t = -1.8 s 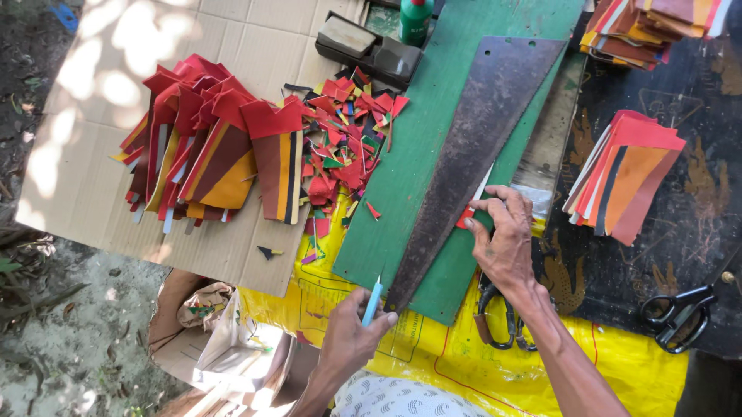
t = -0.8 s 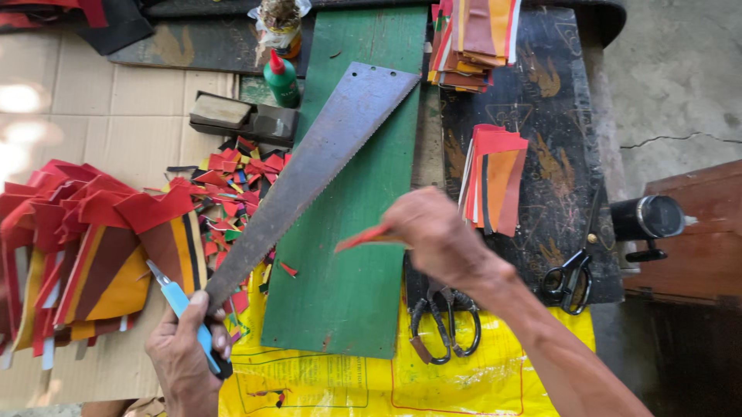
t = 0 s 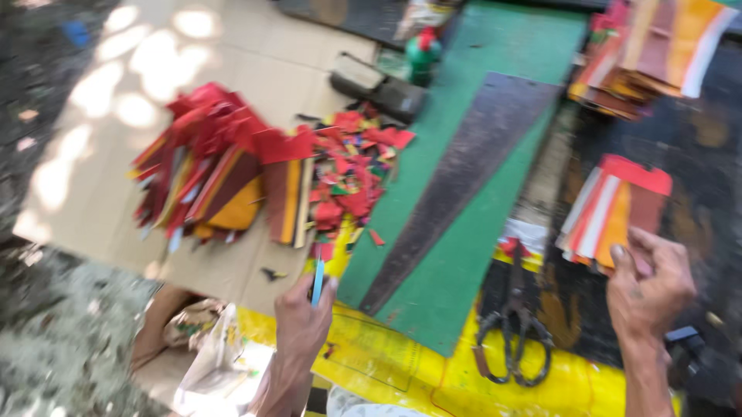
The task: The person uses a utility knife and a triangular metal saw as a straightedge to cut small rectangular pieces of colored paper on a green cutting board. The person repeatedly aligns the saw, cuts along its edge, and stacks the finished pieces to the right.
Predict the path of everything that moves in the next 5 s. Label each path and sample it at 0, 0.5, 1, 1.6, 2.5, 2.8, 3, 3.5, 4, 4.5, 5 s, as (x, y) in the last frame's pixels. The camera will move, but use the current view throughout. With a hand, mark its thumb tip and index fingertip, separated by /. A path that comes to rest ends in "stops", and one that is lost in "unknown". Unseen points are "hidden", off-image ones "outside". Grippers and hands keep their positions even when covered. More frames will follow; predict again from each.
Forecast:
triangular metal saw blade: (464, 174) (464, 174) (464, 174) (464, 174) (464, 160) (468, 165) (469, 180) (468, 211) (464, 211) (464, 207) (465, 203)
blue utility knife: (318, 283) (269, 214) (373, 260) (379, 296) (314, 223) (324, 241) (351, 290) (381, 340) (374, 342) (382, 346) (381, 345)
red, brown and orange piece with white stripe: (624, 211) (634, 226) stops
red, brown and orange piece with black stripe: (286, 185) (295, 188) (437, 254) (478, 260) (474, 255) (467, 246) (461, 246) (447, 191) stops
left hand: (331, 281)/(325, 285) (294, 219)/(266, 212) (407, 272)/(396, 263) (395, 310)/(374, 279) (340, 233)/(338, 231) (346, 247)/(347, 250) (372, 289)/(375, 294) (401, 340)/(404, 344) (397, 341)/(396, 343) (404, 344)/(401, 350) (404, 343)/(401, 352)
right hand: (618, 250)/(630, 237) (510, 280)/(517, 259) (467, 274)/(461, 248) (481, 307)/(498, 266) (460, 324)/(474, 276) (447, 315)/(466, 269) (437, 307)/(457, 260) (475, 288)/(482, 264) (452, 233)/(463, 202) (446, 249)/(463, 202) (444, 244)/(464, 199)

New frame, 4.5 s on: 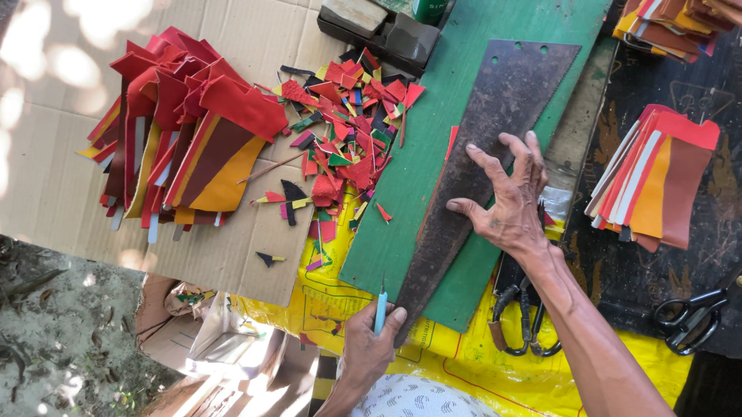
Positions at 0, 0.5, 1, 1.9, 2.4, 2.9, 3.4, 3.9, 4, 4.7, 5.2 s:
blue utility knife: (380, 313) (379, 312) (380, 313) (381, 313) (381, 314) (380, 312) (380, 312) (381, 313) (381, 312) (407, 207) (453, 152)
left hand: (403, 310)/(400, 315) (403, 310)/(400, 316) (404, 310)/(400, 319) (403, 311)/(402, 320) (402, 310)/(402, 321) (402, 312)/(399, 322) (403, 311)/(399, 321) (403, 311)/(399, 323) (403, 310)/(400, 322) (410, 220)/(413, 204) (457, 154)/(455, 150)
right hand: (448, 209)/(470, 154) (447, 204)/(470, 150) (450, 200)/(471, 149) (445, 216)/(468, 152) (445, 217)/(470, 151) (446, 216)/(469, 150) (445, 233)/(468, 150) (442, 235)/(468, 149) (441, 234)/(467, 148) (459, 192)/(474, 140) (469, 194)/(471, 140)

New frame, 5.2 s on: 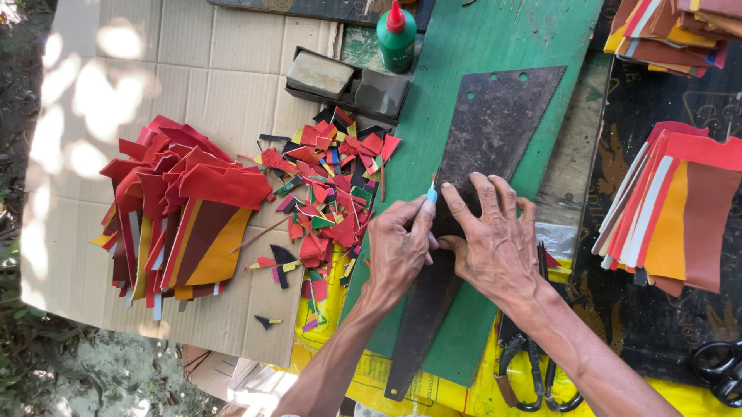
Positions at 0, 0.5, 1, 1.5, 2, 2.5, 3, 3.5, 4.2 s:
blue utility knife: (430, 199) (433, 199) (430, 209) (420, 235) (431, 194) (430, 204) (424, 206) (429, 196) (418, 246)
left hand: (432, 204)/(434, 194) (432, 205)/(431, 204) (429, 218)/(428, 222) (419, 241)/(420, 230) (431, 199)/(430, 200) (430, 217)/(429, 219) (424, 216)/(425, 208) (430, 200)/(429, 200) (417, 254)/(418, 251)

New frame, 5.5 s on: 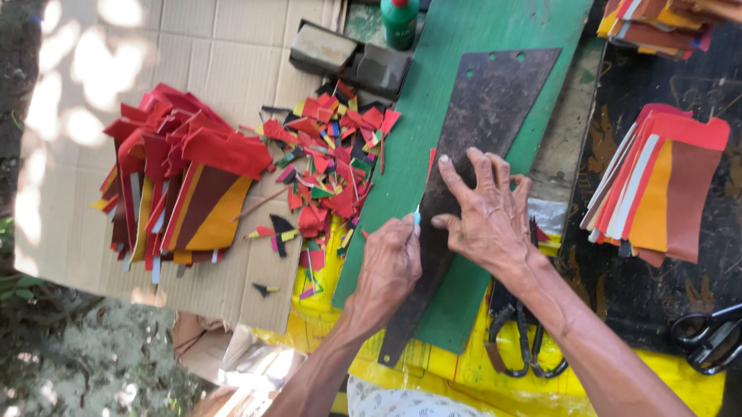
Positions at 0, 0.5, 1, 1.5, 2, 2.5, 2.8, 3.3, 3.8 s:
triangular metal saw blade: (461, 177) (461, 177) (461, 177) (461, 177) (424, 137) (407, 125) (399, 128) (399, 132) (407, 125)
blue utility knife: (416, 220) (430, 156) (392, 135) (359, 311) (253, 283) (225, 274) (224, 268) (221, 266) (230, 267)
red, brown and orange piece with black stripe: hidden hidden hidden hidden (441, 222) (439, 215) (439, 220) (463, 238) (438, 217)
left hand: (417, 222)/(419, 219) (437, 159)/(428, 156) (404, 139)/(394, 140) (380, 318)/(363, 323) (283, 285)/(281, 266) (239, 264)/(247, 247) (238, 263)/(246, 246) (235, 262)/(245, 246) (249, 265)/(257, 251)
right hand: (439, 224)/(444, 160) (439, 224)/(446, 160) (436, 223)/(443, 159) (436, 219)/(445, 159) (464, 255)/(462, 237) (448, 245)/(402, 223) (450, 242)/(415, 219) (475, 224)/(474, 207) (448, 280)/(465, 234)

